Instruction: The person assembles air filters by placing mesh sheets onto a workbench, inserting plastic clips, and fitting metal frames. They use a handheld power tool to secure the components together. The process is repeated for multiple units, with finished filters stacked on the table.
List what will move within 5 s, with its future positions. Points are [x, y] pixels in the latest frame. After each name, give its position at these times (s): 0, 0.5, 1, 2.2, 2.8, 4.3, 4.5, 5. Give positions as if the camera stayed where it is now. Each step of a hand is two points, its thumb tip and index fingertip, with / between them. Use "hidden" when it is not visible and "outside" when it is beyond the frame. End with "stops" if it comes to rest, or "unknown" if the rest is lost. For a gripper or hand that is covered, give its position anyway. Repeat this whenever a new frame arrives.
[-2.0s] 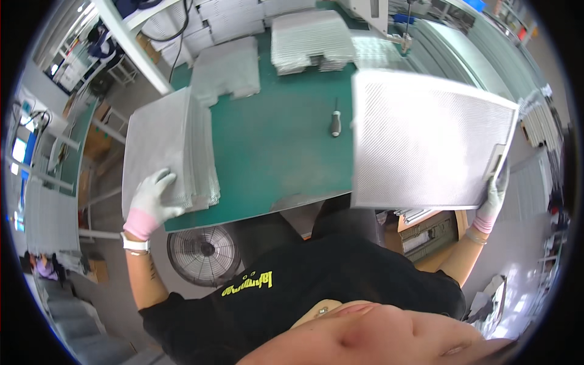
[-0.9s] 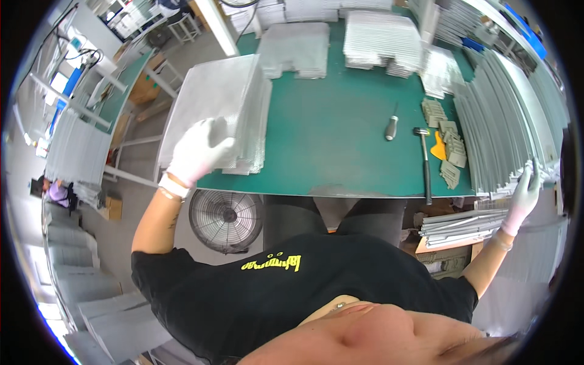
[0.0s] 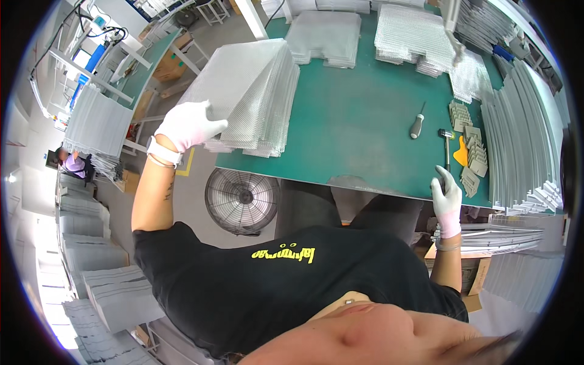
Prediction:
notched metal mesh sheet: [226, 87] [190, 58] [343, 137] [348, 132] [348, 132] hidden hidden hidden
notched metal mesh sheet: [324, 36] [324, 36] [324, 36] [310, 26] [316, 6] [341, 120] [342, 118] [346, 118]
left hand: [224, 126]/[205, 110] [149, 110]/[151, 96] [350, 205]/[336, 187] [346, 165]/[342, 145] [345, 163]/[340, 142] [324, 151]/[309, 128] [323, 152]/[308, 129] [326, 153]/[321, 132]
right hand: [436, 180]/[438, 167] [428, 181]/[430, 168] [375, 164]/[377, 142] [333, 19]/[340, 2] [356, 0]/outside [385, 166]/[391, 151] [385, 166]/[390, 151] [417, 98]/[422, 89]

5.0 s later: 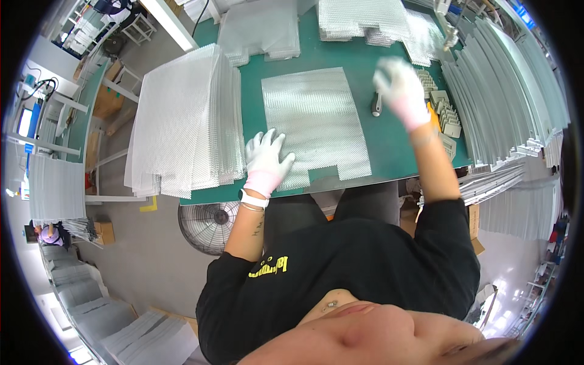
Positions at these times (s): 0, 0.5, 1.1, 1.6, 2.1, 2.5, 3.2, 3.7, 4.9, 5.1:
notched metal mesh sheet: [361, 14] [361, 14] [360, 6] [357, 0] [370, 0] [405, 5] [313, 93] [312, 124] stops
left hand: [292, 156]/[281, 135] [298, 155]/[282, 135] [299, 155]/[281, 134] [299, 155]/[281, 134] [300, 154]/[283, 132] [303, 154]/[288, 131] [286, 157]/[271, 135] [289, 159]/[265, 138] [290, 161]/[286, 141] [291, 162]/[286, 142]
right hand: [379, 76]/[382, 65] [393, 20]/[399, 16] [398, 11]/[402, 10] outside outside outside [383, 129]/[383, 111] [357, 154]/[362, 133] [287, 41]/[289, 31] [285, 29]/[299, 14]

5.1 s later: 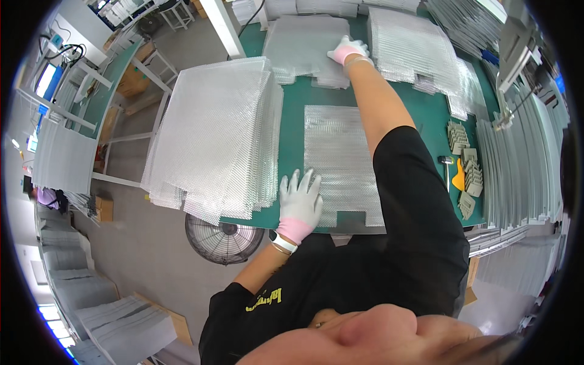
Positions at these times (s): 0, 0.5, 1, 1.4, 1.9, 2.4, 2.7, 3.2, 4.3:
notched metal mesh sheet: [307, 47] [308, 30] [364, 134] [355, 153] [349, 163] [345, 164] [349, 160] stops
left hand: [318, 196]/[318, 175] [320, 194]/[319, 173] [319, 194]/[311, 166] [323, 202]/[295, 171] [319, 198]/[296, 169] [318, 200]/[294, 170] [315, 200]/[308, 173] [315, 199]/[310, 175] [317, 192]/[311, 168]
right hand: [333, 52]/[349, 39] outside [425, 161]/[428, 139] [395, 200]/[403, 180] [385, 198]/[394, 179] [383, 199]/[391, 181] [417, 154]/[418, 147] [446, 94]/[457, 99] [475, 80]/[482, 66]

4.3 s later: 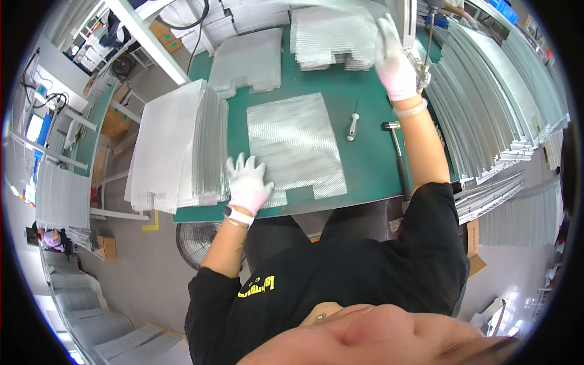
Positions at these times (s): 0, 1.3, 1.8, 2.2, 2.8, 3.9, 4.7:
notched metal mesh sheet: [370, 38] [269, 138] [286, 150] [286, 149] [289, 151] [286, 172] [287, 173]
gray-green plastic clip: [428, 164] [428, 164] [428, 164] [428, 164] [428, 164] [405, 166] [313, 224]
left hand: [270, 184]/[261, 165] [265, 190]/[242, 164] [278, 183]/[260, 162] [277, 185]/[260, 165] [277, 183]/[261, 158] [282, 266]/[286, 255] [289, 222]/[295, 219]
right hand: [377, 35]/[378, 20] [334, 166]/[346, 131] [329, 171]/[336, 147] [328, 172]/[334, 151] [331, 170]/[336, 152] [402, 173]/[403, 167] [311, 222]/[308, 227]

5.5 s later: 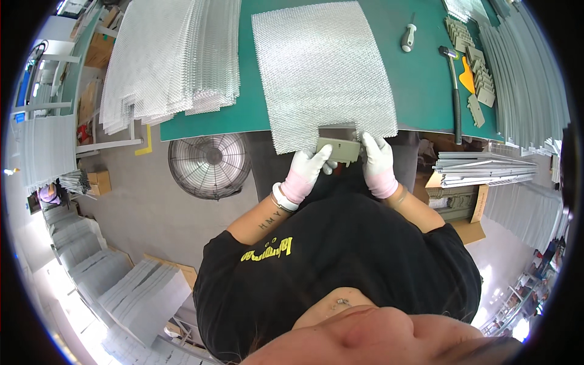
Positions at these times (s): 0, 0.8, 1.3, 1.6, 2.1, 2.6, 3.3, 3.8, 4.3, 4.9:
notched metal mesh sheet: [323, 75] [332, 86] [337, 99] [342, 87] [345, 52] [340, 40] [340, 40] [340, 40] [332, 38] [333, 33]
gray-green plastic clip: [338, 151] [367, 154] [373, 158] [363, 143] [350, 114] [335, 84] [335, 84] [335, 84] [325, 87] [331, 73]
bendable metal frame strip: hidden hidden hidden hidden hidden [452, 161] [365, 220] [392, 149] [384, 137] [394, 140]
left hand: [328, 146]/[336, 151] [355, 121]/[370, 92] [364, 143]/[379, 114] [353, 123]/[372, 99] [339, 112]/[359, 91] [393, 149]/[404, 150] [253, 144]/[278, 146] [299, 169]/[286, 147] [376, 101]/[381, 93] [383, 72]/[385, 69]
right hand: [363, 134]/[354, 136] [375, 139]/[358, 140] [382, 141]/[375, 141] [353, 155]/[344, 148] [443, 169]/[442, 168] [348, 197]/[350, 190] [549, 204]/[542, 199] [397, 64]/[387, 66] [389, 145]/[396, 119] [398, 140]/[398, 117]

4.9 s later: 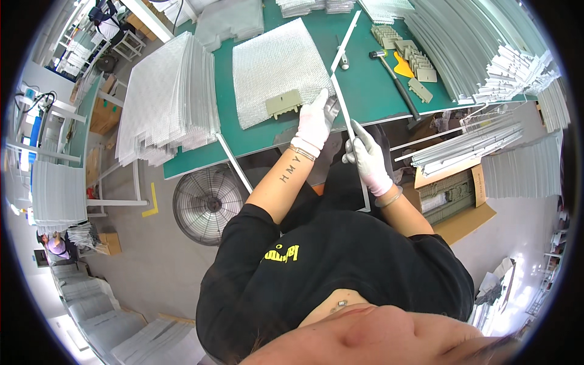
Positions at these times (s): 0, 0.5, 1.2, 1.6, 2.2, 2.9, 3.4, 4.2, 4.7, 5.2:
notched metal mesh sheet: [280, 73] [282, 70] [294, 76] [286, 80] [294, 65] outside outside [278, 39] [288, 75] [292, 73]
gray-green plastic clip: [284, 103] [285, 98] [301, 111] [294, 113] [307, 113] [262, 42] [278, 35] [287, 92] [290, 107] hidden
bendable metal frame strip: [352, 141] [353, 143] [368, 152] [364, 151] [376, 159] [292, 136] [290, 113] [289, 110] [293, 113] [363, 17]
left hand: [324, 91]/[326, 88] [326, 85]/[328, 83] [336, 120]/[343, 113] [240, 121]/[239, 103] [248, 123]/[236, 107] [167, 78]/[156, 62] [211, 64]/[203, 53] [219, 78]/[205, 58] [240, 103]/[231, 88] [219, 107]/[214, 93]
right hand: [354, 140]/[350, 122] [354, 147]/[352, 127] [336, 84]/[337, 78] [333, 92]/[325, 84] [355, 97]/[353, 89] [344, 9]/outside [350, 19]/[353, 8] [355, 37]/[346, 19] [352, 65]/[347, 54] [391, 23]/[378, 22]

